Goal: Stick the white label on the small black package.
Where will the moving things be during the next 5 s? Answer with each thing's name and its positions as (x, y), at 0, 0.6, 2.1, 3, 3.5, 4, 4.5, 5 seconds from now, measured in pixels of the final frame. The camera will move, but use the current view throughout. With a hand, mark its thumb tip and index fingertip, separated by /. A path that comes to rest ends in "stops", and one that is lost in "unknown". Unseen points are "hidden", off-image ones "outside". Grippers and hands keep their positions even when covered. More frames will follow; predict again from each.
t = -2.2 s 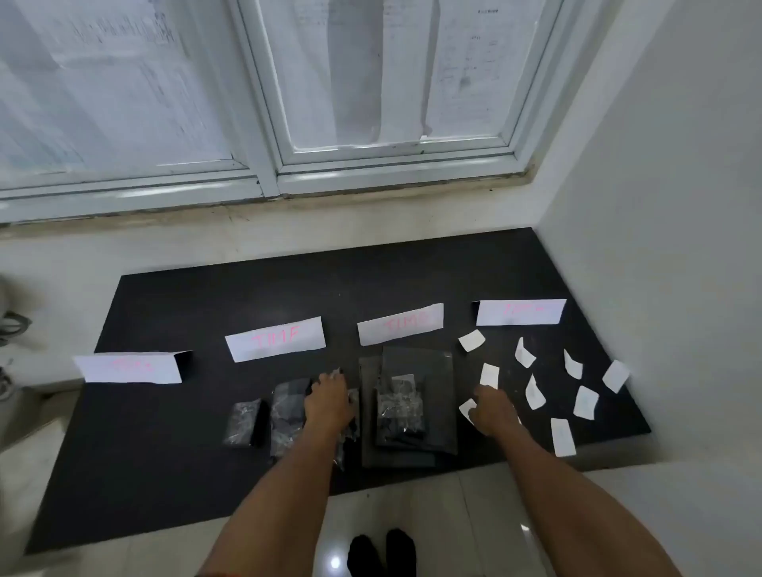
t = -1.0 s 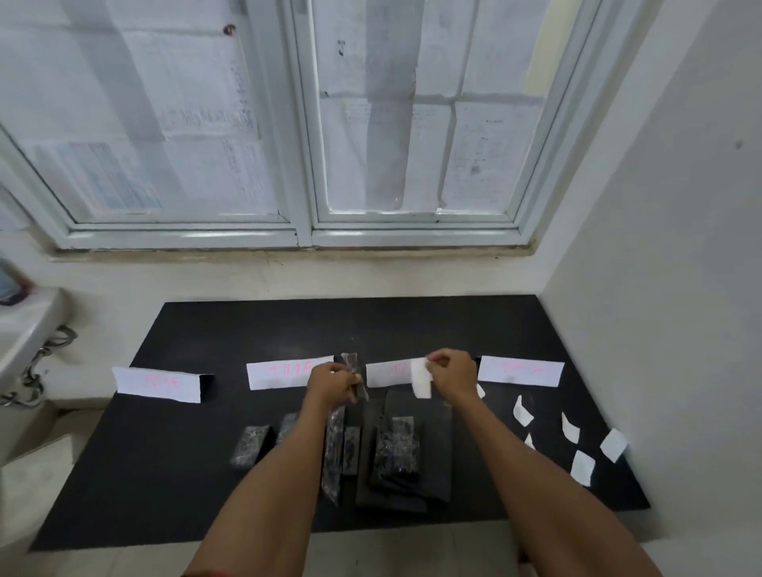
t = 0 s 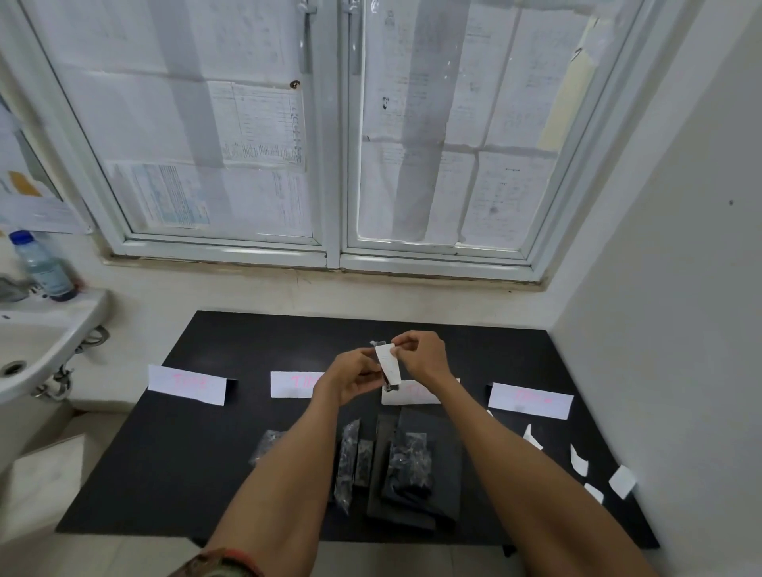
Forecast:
small slim black package: (382, 365) (389, 364) (374, 351) (391, 359) (384, 356) (378, 359) (344, 377) (268, 423)
white label: (388, 363) (394, 362) (374, 347) (392, 356) (384, 354) (379, 357) (345, 374) (268, 421)
left hand: (376, 373)/(386, 354) (391, 365)/(389, 351) (362, 351)/(359, 345) (379, 362)/(383, 350) (365, 354)/(371, 349) (356, 364)/(362, 356) (320, 385)/(323, 372) (244, 416)/(247, 405)
right hand: (396, 350)/(394, 345) (400, 348)/(399, 343) (376, 361)/(385, 344) (398, 370)/(402, 352) (398, 366)/(397, 350) (388, 372)/(390, 354) (364, 385)/(364, 363) (276, 440)/(281, 424)

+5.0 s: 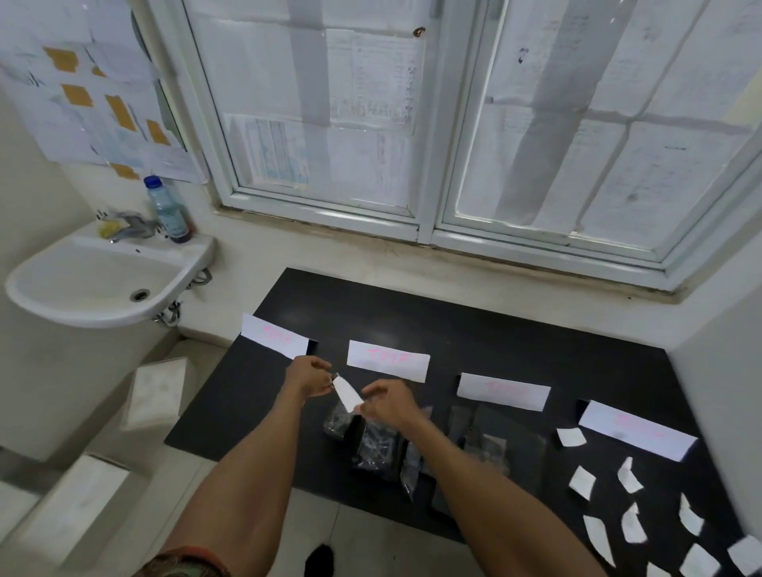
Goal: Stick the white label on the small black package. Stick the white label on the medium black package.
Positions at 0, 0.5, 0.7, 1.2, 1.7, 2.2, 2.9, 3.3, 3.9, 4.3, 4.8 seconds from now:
small slim black package: (345, 394) (309, 410) (313, 415) stops
white label: (346, 393) (309, 408) (313, 415) stops
medium wide black package: (486, 452) (486, 452) (486, 452) (486, 452) (486, 452) (486, 452) (539, 469) (538, 463) (547, 421) (533, 394) (524, 387)
white label: (632, 525) (632, 525) (632, 525) (632, 525) (632, 525) (632, 525) (632, 525) (637, 506) (585, 389) (552, 378) (535, 372)
left hand: (326, 384)/(330, 374) (301, 392)/(310, 387) (301, 401)/(313, 401) (305, 398)/(310, 396) (337, 379)/(345, 375) (447, 420)/(446, 427) (545, 463)/(533, 450) (549, 453)/(542, 451) (559, 409)/(571, 418) (545, 362)/(553, 381) (555, 367)/(548, 383)
right hand: (355, 416)/(361, 401) (298, 423)/(300, 410) (306, 428)/(303, 427) (296, 424)/(305, 418) (345, 402)/(341, 399) (487, 437)/(503, 437) (580, 455)/(573, 461) (634, 500)/(645, 520) (598, 412)/(595, 402) (563, 416)/(558, 396) (542, 410)/(538, 390)

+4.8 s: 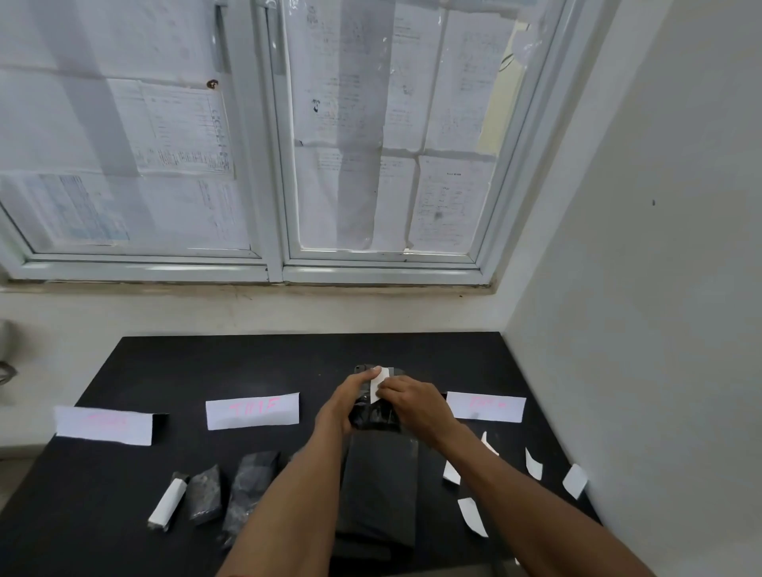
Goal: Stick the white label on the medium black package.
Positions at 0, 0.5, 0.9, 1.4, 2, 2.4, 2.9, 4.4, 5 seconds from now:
medium wide black package: (375, 399) (365, 391) (362, 390) (380, 409) (371, 408) (376, 402) (363, 414) (144, 495) (148, 493)
white label: (379, 382) (368, 381) (366, 379) (381, 400) (371, 396) (377, 391) (364, 402) (144, 482) (152, 485)
left hand: (387, 373)/(391, 389) (364, 370)/(365, 372) (363, 368)/(361, 376) (382, 420)/(381, 390) (372, 384)/(369, 382) (371, 422)/(376, 383) (356, 383)/(362, 396) (128, 508)/(133, 497) (209, 453)/(200, 436)
right hand: (387, 416)/(380, 398) (369, 409)/(366, 394) (370, 441)/(366, 406) (392, 404)/(382, 380) (378, 421)/(373, 387) (383, 418)/(378, 382) (371, 425)/(364, 387) (102, 505)/(136, 489) (281, 473)/(285, 476)

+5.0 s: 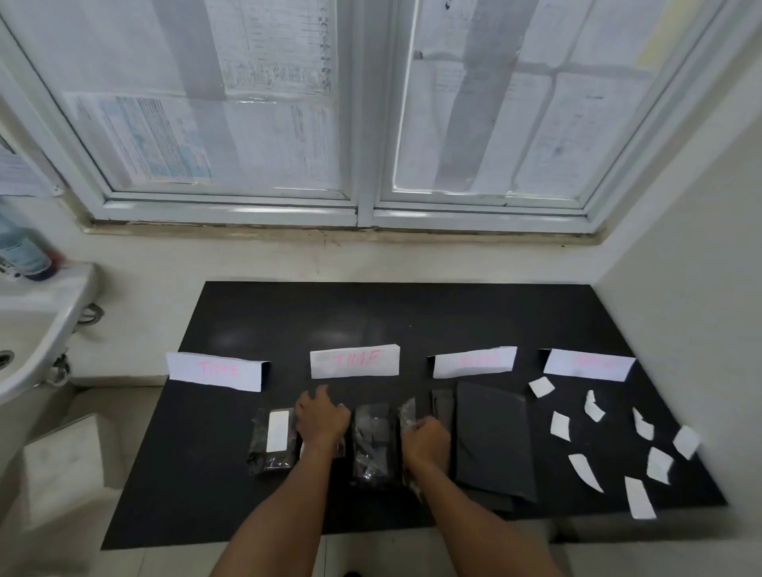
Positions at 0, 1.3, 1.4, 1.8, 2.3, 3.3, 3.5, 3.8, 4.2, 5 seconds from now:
long narrow black package: (410, 443) (533, 415) (541, 422) (557, 427) (587, 379) (580, 359) (581, 358) (587, 359) (574, 355) (535, 350)
white label: (585, 472) (585, 472) (585, 472) (582, 471) (577, 369) (576, 359) (578, 360) (588, 360) (576, 356) (540, 353)
left hand: (341, 407)/(324, 389) (531, 414)/(535, 410) (540, 416)/(544, 413) (566, 419)/(560, 421) (592, 359)/(600, 375) (591, 355)/(583, 358) (596, 354)/(587, 357) (601, 354)/(593, 358) (589, 349)/(586, 356) (540, 337)/(544, 352)
right hand: (413, 429)/(414, 431) (601, 471)/(596, 473) (627, 485)/(626, 492) (615, 480)/(613, 490) (611, 384)/(614, 379) (619, 376)/(632, 375) (615, 379)/(632, 376) (612, 379)/(632, 374) (603, 378)/(609, 366) (581, 373)/(580, 362)

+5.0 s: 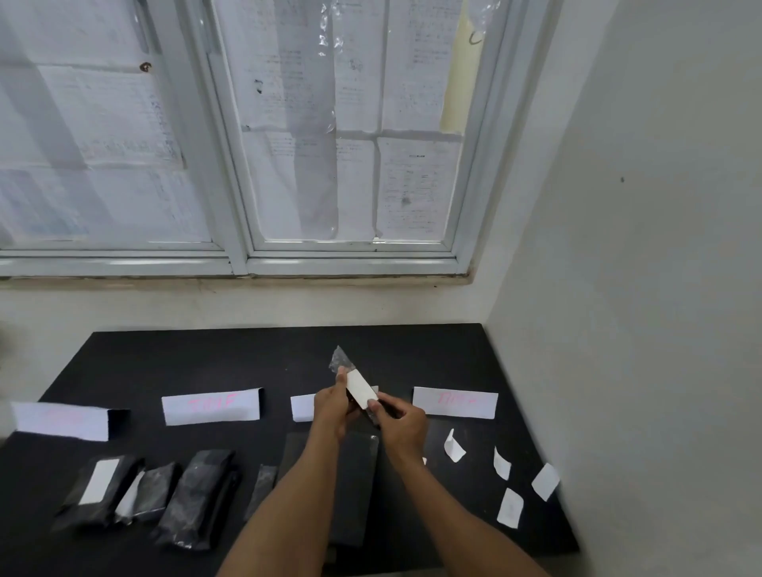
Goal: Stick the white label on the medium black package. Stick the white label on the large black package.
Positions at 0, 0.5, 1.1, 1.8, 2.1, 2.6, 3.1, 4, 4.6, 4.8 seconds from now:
long narrow black package: (358, 385) (244, 422) (129, 478) (128, 482) (128, 488) (165, 471) stops
white label: (361, 388) (237, 421) (115, 475) (112, 474) (113, 480) hidden hidden hidden hidden hidden
small boxy black package: (155, 491) (155, 491) (155, 491) (155, 491) (153, 481) (266, 435) (421, 465) (441, 466) (398, 435) (378, 427)
white label: (480, 541) (480, 541) (480, 541) (480, 541) (480, 541) (480, 541) (480, 541) (482, 517) (405, 431) (385, 425)
left hand: (345, 370)/(356, 387) (232, 428)/(238, 429) (101, 492)/(116, 476) (103, 489)/(111, 478) (93, 484)/(110, 475) (255, 420)/(259, 425) (422, 451)/(415, 448) (446, 457)/(441, 452) (399, 413)/(401, 416) (379, 411)/(379, 407)
right hand: (371, 404)/(375, 393) (251, 443)/(245, 432) (105, 506)/(113, 485) (140, 511)/(148, 458) (123, 511)/(147, 458) (224, 454)/(269, 409) (401, 481)/(436, 444) (494, 522)/(503, 512) (407, 434)/(425, 424) (385, 427)/(405, 417)

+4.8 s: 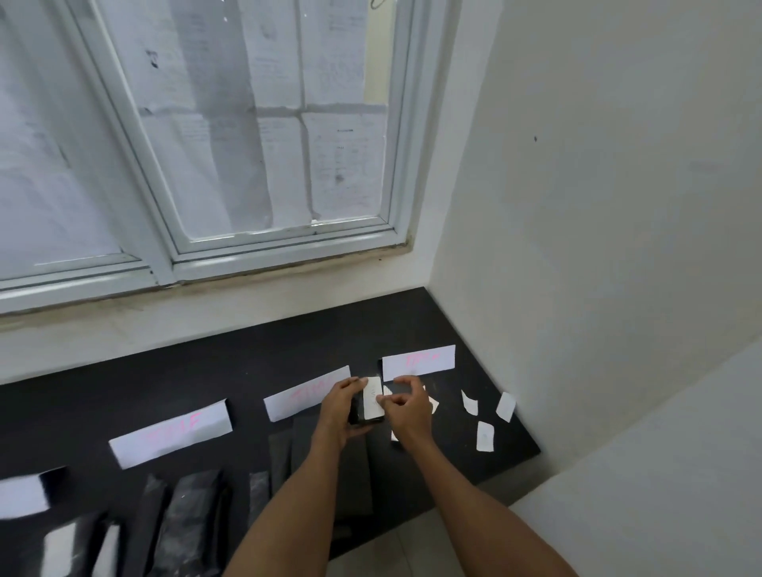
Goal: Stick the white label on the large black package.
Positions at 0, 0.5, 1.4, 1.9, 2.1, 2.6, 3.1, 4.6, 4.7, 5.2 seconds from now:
small boxy black package: (367, 401) (349, 401) (301, 411) (220, 453) (165, 496) (47, 551) (34, 560) (89, 540) stops
white label: (373, 397) (353, 395) (303, 402) (225, 444) (168, 486) (59, 542) (43, 551) hidden hidden hidden
oblong black plastic-wrapped package: (188, 522) (188, 522) (188, 522) (188, 522) (188, 522) (188, 522) (188, 522) (359, 420) (362, 422) (358, 426)
left hand: (369, 385)/(366, 382) (346, 384)/(343, 382) (295, 381)/(299, 395) (206, 463)/(206, 445) (144, 518)/(154, 503) outside/(22, 555) outside/(17, 560) (356, 424)/(359, 417) (360, 421)/(364, 416) (360, 417)/(362, 412)
right hand: (378, 398)/(394, 384) (347, 402)/(368, 393) (295, 420)/(308, 378) (201, 474)/(233, 426) (148, 528)/(171, 482) outside/(32, 553) outside/(39, 550) (359, 435)/(377, 404) (381, 434)/(396, 411) (405, 434)/(414, 431)

